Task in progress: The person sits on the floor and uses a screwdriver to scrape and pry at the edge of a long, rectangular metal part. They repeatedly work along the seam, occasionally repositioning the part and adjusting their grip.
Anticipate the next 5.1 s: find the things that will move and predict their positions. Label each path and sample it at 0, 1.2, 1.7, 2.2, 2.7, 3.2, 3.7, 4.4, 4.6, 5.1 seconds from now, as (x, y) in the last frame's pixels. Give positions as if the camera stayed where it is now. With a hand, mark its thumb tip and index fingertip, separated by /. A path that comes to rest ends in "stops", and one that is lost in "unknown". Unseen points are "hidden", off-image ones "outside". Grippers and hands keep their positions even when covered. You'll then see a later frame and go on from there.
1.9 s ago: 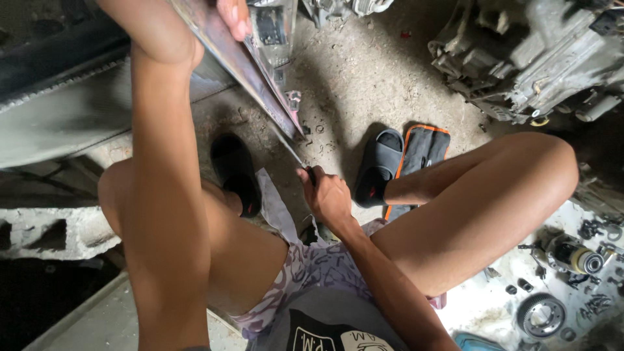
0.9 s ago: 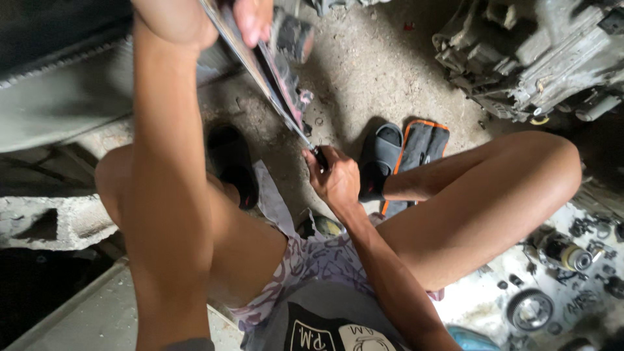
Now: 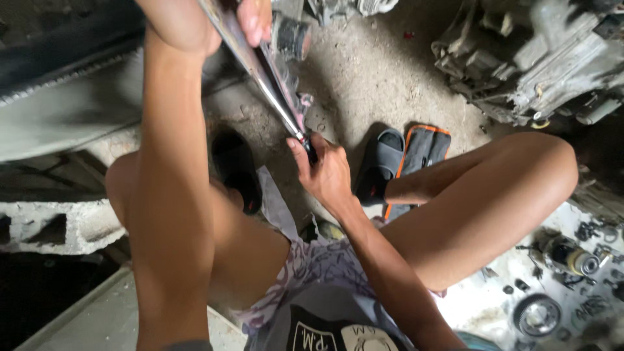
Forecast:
long black metal radiator tank: (248, 49) (237, 30) (221, 39) (207, 29) (202, 33) (184, 21) (213, 31) (197, 30) (204, 30) (219, 32)
flathead screwdriver with black handle: (300, 137) (299, 150) (285, 163) (291, 169) (284, 170) (284, 169) (283, 170) (291, 171) (285, 174) (283, 178)
left hand: outside/(243, 20) outside/(241, 7) outside/(239, 27) outside/(234, 51) (32, 8)/(227, 61) (25, 1)/(229, 54) outside/(248, 57) (13, 12)/(239, 52) (32, 18)/(243, 47) (59, 20)/(247, 44)
right hand: (295, 146)/(309, 153) (296, 156)/(297, 173) (287, 170)/(289, 191) (289, 174)/(291, 190) (284, 177)/(286, 193) (278, 175)/(282, 186) (282, 179)/(285, 187) (288, 181)/(289, 154) (282, 187)/(283, 156) (280, 190)/(285, 158)

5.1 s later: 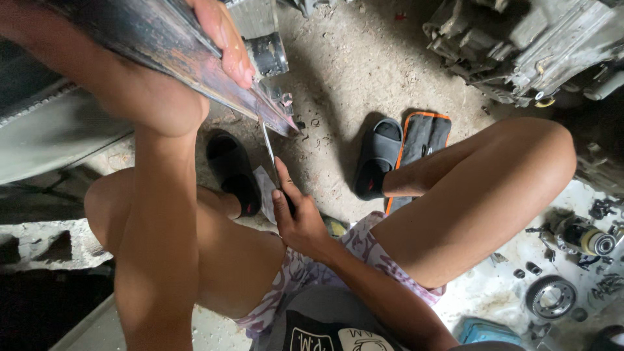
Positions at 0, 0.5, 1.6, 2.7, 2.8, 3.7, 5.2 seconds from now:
long black metal radiator tank: (177, 51) (164, 51) (150, 51) (153, 57) (152, 58) (151, 63) (153, 52)
flathead screwdriver with black handle: (277, 181) (276, 174) (267, 175) (269, 174) (264, 175) (262, 183) (251, 204)
left hand: outside/(213, 56) (20, 53)/(195, 56) outside/(193, 75) outside/(212, 90) outside/(207, 86) outside/(214, 90) (14, 72)/(224, 92)
right hand: (274, 194)/(278, 160) (272, 190)/(274, 154) (271, 202)/(274, 160) (272, 201)/(272, 156) (269, 205)/(270, 159) (263, 214)/(265, 161) (257, 230)/(252, 169)

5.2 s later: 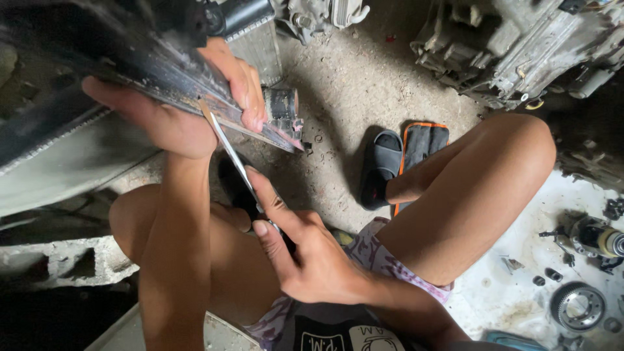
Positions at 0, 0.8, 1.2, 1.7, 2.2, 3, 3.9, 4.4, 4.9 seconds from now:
long black metal radiator tank: (174, 76) (172, 70) (196, 61) (221, 45) (234, 47) (231, 49) stops
flathead screwdriver with black handle: (258, 205) (267, 203) (290, 174) (296, 160) (293, 151) (300, 156) (308, 114) (307, 155) (296, 148)
left hand: (64, 97)/(232, 106) (68, 93)/(238, 102) (83, 70)/(244, 79) (139, 54)/(254, 46) (157, 43)/(253, 39) (167, 33)/(249, 24) (152, 21)/(233, 15) (156, 11)/(239, 20) (157, 33)/(239, 26)
right hand: (264, 229)/(259, 173) (268, 219)/(262, 168) (294, 190)/(278, 166) (297, 173)/(288, 158) (293, 164)/(285, 154) (305, 172)/(296, 155) (315, 148)/(321, 110) (314, 171)/(308, 140) (306, 168)/(297, 137)

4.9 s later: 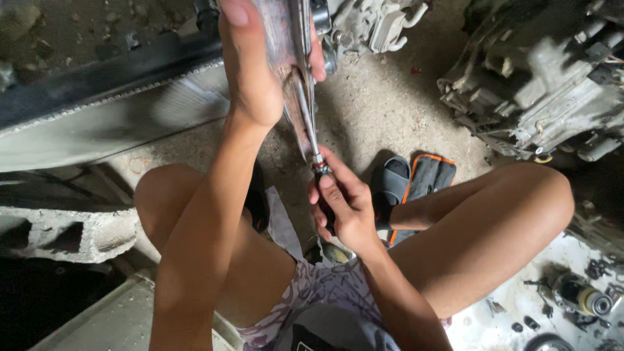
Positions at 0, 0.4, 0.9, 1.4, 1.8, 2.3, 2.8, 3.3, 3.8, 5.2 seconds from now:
long black metal radiator tank: (289, 53) (286, 54) (279, 52) (266, 59) (267, 58) (267, 59) (272, 63) (277, 55) (277, 55) (264, 63)
flathead screwdriver with black handle: (318, 158) (325, 155) (320, 152) (310, 170) (308, 169) (311, 167) (308, 157) (305, 153) (315, 166) (318, 167)
left hand: (235, 24)/(300, 32) (230, 20)/(308, 45) (207, 16)/(300, 58) (179, 28)/(292, 65) (174, 25)/(292, 71) (185, 29)/(293, 69) (187, 31)/(298, 82) (197, 22)/(304, 73) outside/(295, 59) outside/(270, 39)
right hand: (324, 180)/(320, 148) (324, 179)/(323, 148) (323, 173)/(316, 148) (317, 187)/(306, 162) (309, 194)/(311, 160) (312, 187)/(313, 156) (312, 181)/(312, 152) (308, 169)/(312, 134) (315, 183)/(315, 154) (317, 173)/(318, 161)

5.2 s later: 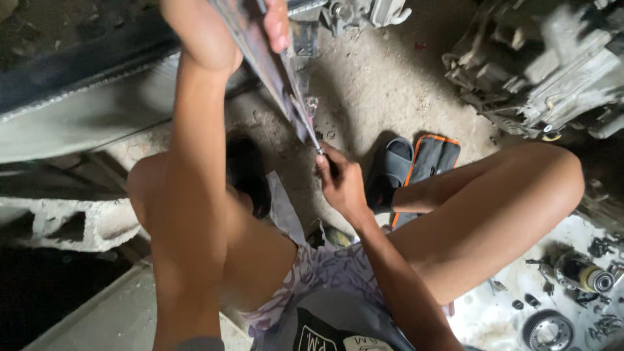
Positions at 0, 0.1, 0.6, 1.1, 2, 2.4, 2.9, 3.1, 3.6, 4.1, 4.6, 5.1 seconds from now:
long black metal radiator tank: (257, 41) (254, 34) (246, 36) (256, 40) (259, 42) (264, 42) (265, 40) (268, 42) (271, 45) (269, 41) (269, 48) (273, 47)
flathead screwdriver with black handle: (319, 150) (316, 151) (314, 157) (314, 157) (311, 140) (310, 141) (311, 139) (312, 143) (313, 139) (317, 144) (314, 148) (316, 142)
left hand: outside/(263, 14) outside/(255, 10) outside/(243, 8) outside/(247, 18) outside/(253, 24) outside/(256, 20) outside/(266, 23) outside/(269, 26) outside/(272, 29) outside/(276, 25) outside/(274, 29) outside/(280, 30)
right hand: (318, 157)/(318, 144) (315, 159)/(315, 145) (314, 163)/(311, 153) (316, 160)/(307, 157) (315, 148)/(308, 145) (315, 147)/(307, 143) (315, 147)/(305, 142) (315, 148)/(306, 144) (316, 146)/(307, 140) (318, 148)/(309, 146) (317, 151)/(305, 150) (318, 147)/(308, 143)

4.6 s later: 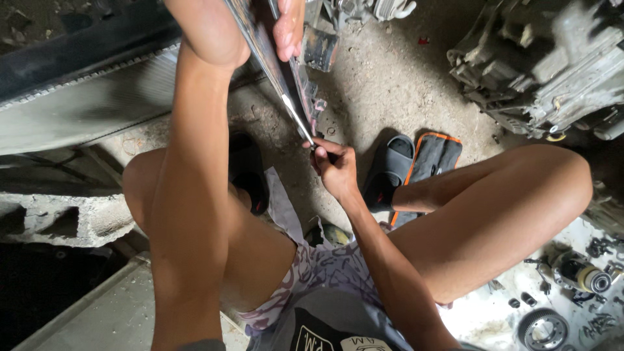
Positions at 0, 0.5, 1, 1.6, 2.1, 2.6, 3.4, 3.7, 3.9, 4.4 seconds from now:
long black metal radiator tank: (267, 41) (272, 40) (267, 40) (268, 42) (270, 44) (273, 40) (274, 37) (281, 36) (279, 31) (270, 25)
flathead screwdriver with black handle: (313, 144) (316, 138) (313, 144) (316, 144) (314, 145) (313, 142) (312, 132) (310, 123) (314, 129) (310, 132)
left hand: outside/(273, 21) outside/(280, 23) outside/(270, 24) outside/(277, 28) outside/(278, 28) outside/(285, 27) outside/(284, 25) outside/(291, 25) outside/(290, 26) outside/(280, 25)
right hand: (316, 147)/(305, 146) (317, 143)/(307, 139) (317, 147)/(306, 145) (320, 149)/(309, 147) (318, 147)/(307, 147) (315, 143)/(305, 143) (312, 135)/(306, 126) (314, 133)/(305, 123) (314, 130)/(305, 119) (313, 134)/(300, 127)

